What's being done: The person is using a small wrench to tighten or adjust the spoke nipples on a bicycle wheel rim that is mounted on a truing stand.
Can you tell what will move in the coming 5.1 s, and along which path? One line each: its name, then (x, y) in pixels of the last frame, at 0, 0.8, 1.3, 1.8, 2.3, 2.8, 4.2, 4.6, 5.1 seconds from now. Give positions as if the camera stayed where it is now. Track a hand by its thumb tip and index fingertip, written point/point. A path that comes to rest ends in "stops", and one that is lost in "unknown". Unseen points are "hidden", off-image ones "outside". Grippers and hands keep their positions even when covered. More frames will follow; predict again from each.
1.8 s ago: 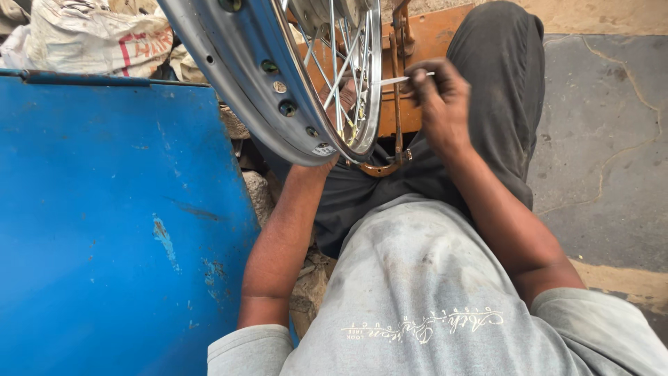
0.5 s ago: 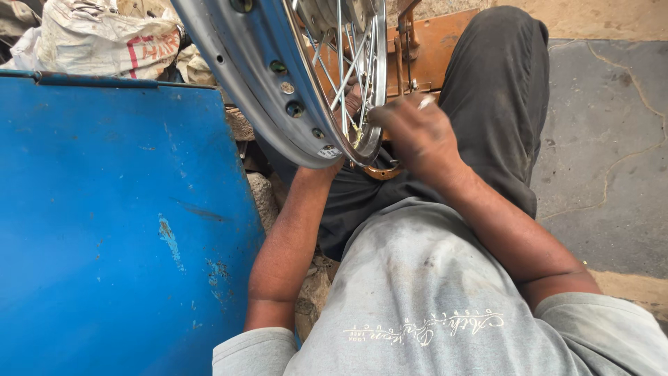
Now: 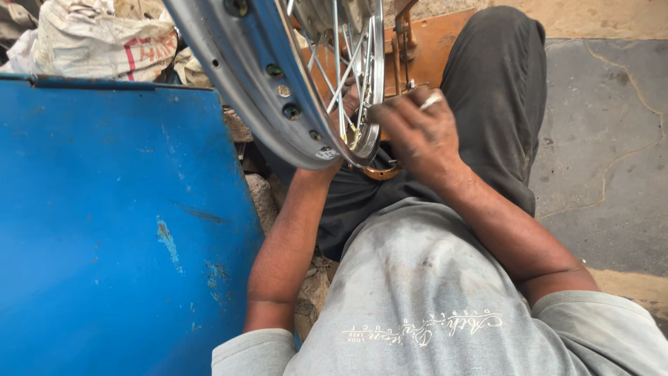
small metal spoke wrench: hidden (389, 93) (388, 99) (377, 105) (378, 106) (405, 97) (373, 112) (412, 83) (380, 109)
left hand: (354, 90)/(362, 85) (353, 95)/(360, 90) (356, 93)/(360, 89) (357, 94)/(358, 89) (354, 96)/(358, 86) (369, 103)/(365, 98) (349, 94)/(351, 96) (347, 105)/(349, 103) (344, 104)/(353, 100)
right hand: (389, 112)/(381, 108) (398, 86)/(393, 88) (393, 99)/(386, 95) (389, 106)/(384, 103) (394, 105)/(386, 106) (417, 95)/(422, 95) (388, 120)/(378, 112) (419, 80)/(414, 80) (385, 117)/(387, 113)

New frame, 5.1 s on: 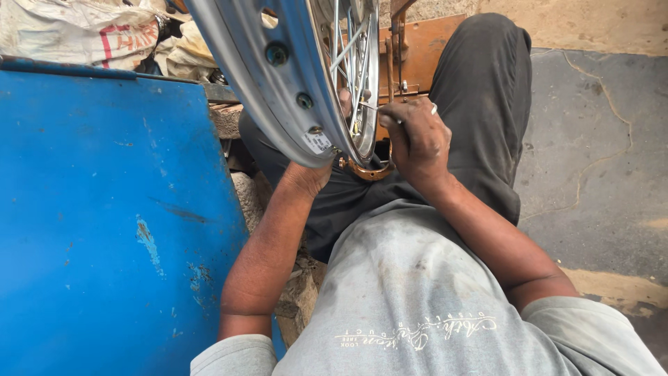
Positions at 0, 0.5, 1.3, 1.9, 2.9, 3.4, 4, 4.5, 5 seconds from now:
small metal spoke wrench: (382, 110) (385, 108) (383, 107) (387, 107) (374, 113) (386, 124) (401, 108) (382, 112) (388, 122)
left hand: (348, 102)/(355, 99) (347, 101)/(355, 102) (348, 102)/(363, 95) (347, 105)/(358, 106) (346, 124)/(346, 116) (353, 118)/(351, 113) (350, 123)/(344, 115) (337, 137)/(334, 106) (353, 127)/(347, 108)
right hand: (386, 118)/(389, 114) (399, 106)/(401, 104) (391, 105)/(390, 102) (392, 106)/(387, 105) (383, 100)/(380, 102) (391, 128)/(388, 126) (413, 100)/(409, 104) (411, 95)/(406, 94) (396, 114)/(388, 112)

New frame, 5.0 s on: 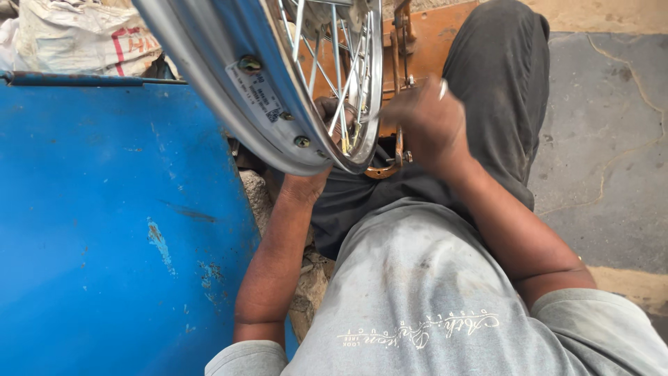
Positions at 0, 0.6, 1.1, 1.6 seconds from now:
left hand: (344, 124)/(338, 106) (341, 134)/(333, 115) (354, 117)/(352, 100) (352, 119)/(351, 107)
right hand: (389, 108)/(380, 107) (401, 120)/(393, 120) (405, 95)/(401, 97) (394, 127)/(387, 124)

